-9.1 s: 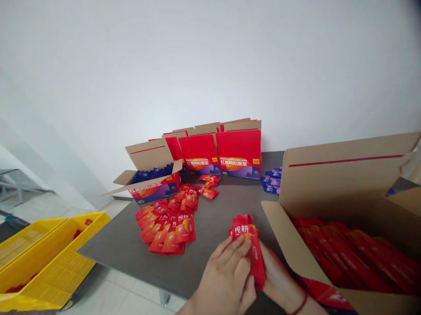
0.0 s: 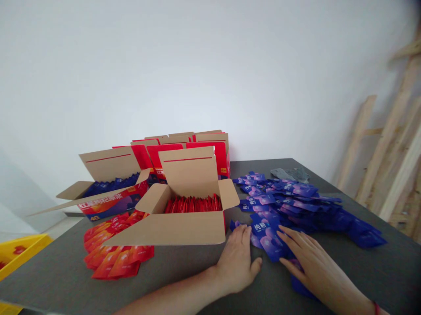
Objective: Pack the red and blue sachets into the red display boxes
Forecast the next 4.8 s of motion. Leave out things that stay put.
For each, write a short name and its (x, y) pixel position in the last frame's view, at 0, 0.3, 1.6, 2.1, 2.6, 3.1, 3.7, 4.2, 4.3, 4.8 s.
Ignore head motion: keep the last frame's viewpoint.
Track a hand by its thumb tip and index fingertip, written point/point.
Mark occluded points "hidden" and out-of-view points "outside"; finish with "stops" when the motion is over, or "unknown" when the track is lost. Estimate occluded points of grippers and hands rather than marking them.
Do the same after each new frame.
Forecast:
stack of blue sachets: (245, 238) (248, 251) (254, 255) (255, 255) (256, 255) (258, 254) (263, 256) (263, 254) (263, 254) (270, 256)
left hand: (259, 264)/(251, 229) (256, 254)/(255, 253) (267, 280)/(260, 243) (264, 282)/(253, 235) (264, 284)/(249, 231) (265, 282)/(255, 235) (272, 281)/(255, 237) (270, 280)/(254, 234) (270, 280)/(254, 233) (276, 275)/(274, 245)
right hand: (281, 258)/(276, 235) (280, 261)/(269, 242) (280, 301)/(268, 271) unknown

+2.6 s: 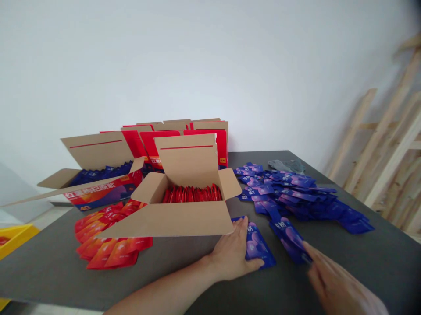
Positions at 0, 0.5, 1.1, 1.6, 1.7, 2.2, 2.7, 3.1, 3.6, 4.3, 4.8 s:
stack of blue sachets: (255, 242) (257, 242) (261, 244) (261, 241) (262, 241) (268, 243) (267, 244) (268, 244) (254, 243) (263, 246) (268, 236)
left hand: (262, 268)/(247, 220) (263, 267)/(254, 224) (270, 266)/(254, 225) (268, 265)/(253, 223) (268, 265)/(253, 222) (275, 261)/(273, 232) (274, 261)/(273, 234) (273, 262)/(267, 232) (238, 250)/(237, 229) (272, 245)/(260, 225) (269, 236)/(266, 214)

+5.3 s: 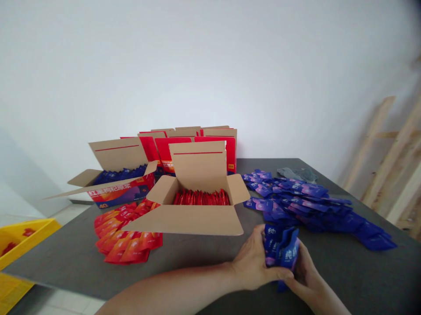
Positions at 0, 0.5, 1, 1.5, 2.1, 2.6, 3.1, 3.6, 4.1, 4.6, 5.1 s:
stack of blue sachets: (281, 250) (289, 251) (314, 257) (321, 200) (196, 180) (185, 200) (181, 209) (182, 206) (181, 201) stops
stack of blue sachets: hidden hidden hidden hidden hidden hidden hidden hidden (268, 246) (279, 277) (274, 275)
left hand: (295, 282)/(270, 229) (305, 288)/(280, 236) (307, 284)/(299, 244) (305, 223)/(298, 179) (199, 188)/(207, 178) (180, 199)/(194, 203) (183, 207)/(189, 210) (181, 202)/(189, 202) unknown
right hand: (281, 267)/(287, 239) (287, 271)/(291, 239) (301, 274)/(293, 273) (305, 234)/(296, 195) (237, 206)/(226, 207) (247, 196)/(241, 191) (249, 199)/(240, 192) (249, 208)/(251, 199) (271, 253)/(265, 230) (300, 282)/(289, 247) (297, 263)/(283, 243)

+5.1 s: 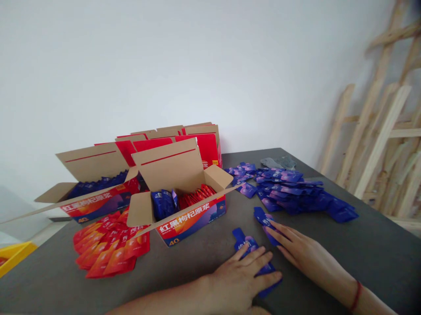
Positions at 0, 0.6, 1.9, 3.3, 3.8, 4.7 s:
stack of blue sachets: (257, 262) (260, 262) (267, 258) (263, 257) (269, 255) (268, 252)
left hand: outside/(283, 278) (258, 243)/(255, 243) (273, 274)/(274, 246) (248, 253)/(259, 240) (270, 264)/(270, 235) (271, 265)/(269, 236)
right hand: (279, 246)/(266, 230) (281, 257)/(270, 240) (250, 203)/(246, 192) (269, 242)/(265, 231) (272, 227)/(266, 222) (300, 211)/(282, 199)

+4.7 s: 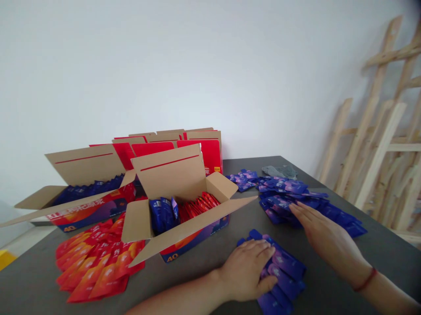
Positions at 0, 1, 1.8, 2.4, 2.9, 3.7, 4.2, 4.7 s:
stack of blue sachets: (276, 270) (268, 270) (268, 250) (258, 253) (259, 258) (256, 267) (231, 229) (206, 189)
left hand: (280, 286)/(276, 252) (249, 269)/(246, 256) (271, 260)/(265, 228) (275, 289)/(248, 230) (272, 291)/(256, 244) (271, 291)/(262, 248) unknown
right hand: (309, 225)/(289, 210) (275, 283)/(274, 254) (274, 259)/(275, 232) (255, 276)/(266, 242) (256, 283)/(263, 244) (230, 231)/(218, 230) (226, 252)/(211, 208) (224, 252)/(204, 213)

